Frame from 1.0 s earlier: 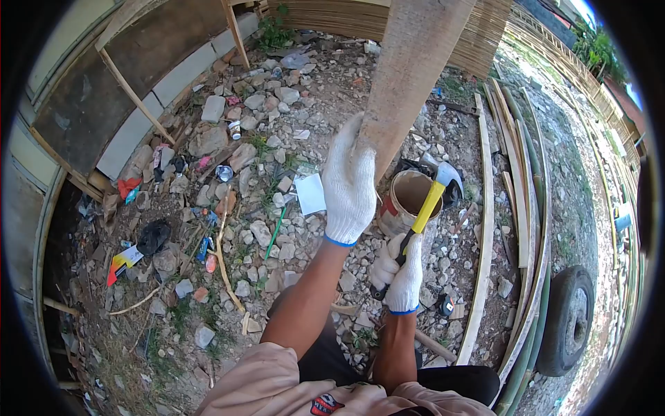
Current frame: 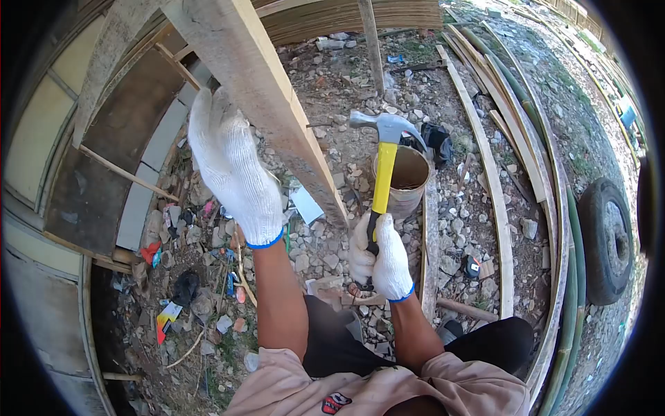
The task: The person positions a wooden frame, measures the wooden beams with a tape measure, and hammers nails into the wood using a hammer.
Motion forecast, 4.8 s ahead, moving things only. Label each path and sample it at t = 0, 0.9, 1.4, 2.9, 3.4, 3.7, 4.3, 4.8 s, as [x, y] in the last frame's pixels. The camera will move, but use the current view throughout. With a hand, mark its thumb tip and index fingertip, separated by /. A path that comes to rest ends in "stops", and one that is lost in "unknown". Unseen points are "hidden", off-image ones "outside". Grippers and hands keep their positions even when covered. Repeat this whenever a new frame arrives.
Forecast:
claw hammer with yellow handle: [384, 175] [458, 171] [495, 175] [400, 187] [486, 175] [413, 178] [469, 188] [440, 174]
left hand: [232, 116]/[204, 96] outside outside outside outside outside [312, 155]/[291, 123] [324, 146]/[318, 122]
right hand: [389, 210]/[366, 244] [454, 203]/[433, 228] [486, 212]/[458, 234] [427, 241]/[404, 249] [474, 220]/[442, 236] [403, 224]/[383, 243] [463, 213]/[432, 236] [436, 201]/[416, 227]

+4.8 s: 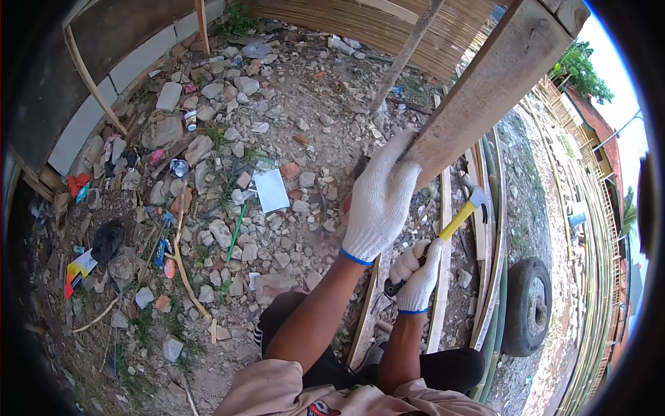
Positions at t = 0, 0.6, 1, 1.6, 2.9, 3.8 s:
claw hammer with yellow handle: [457, 220] [579, 132] [380, 65] [357, 88] [489, 135] [620, 245]
left hand: [414, 164]/[403, 136] [440, 191]/[415, 145] [434, 182]/[413, 152] [440, 182]/[417, 154] [438, 185]/[417, 159] [449, 171]/[422, 125]
right hand: [445, 240]/[421, 257] [559, 196]/[563, 173] [398, 92]/[417, 70] [324, 146]/[366, 115] [549, 171]/[569, 161] [574, 278]/[558, 276]

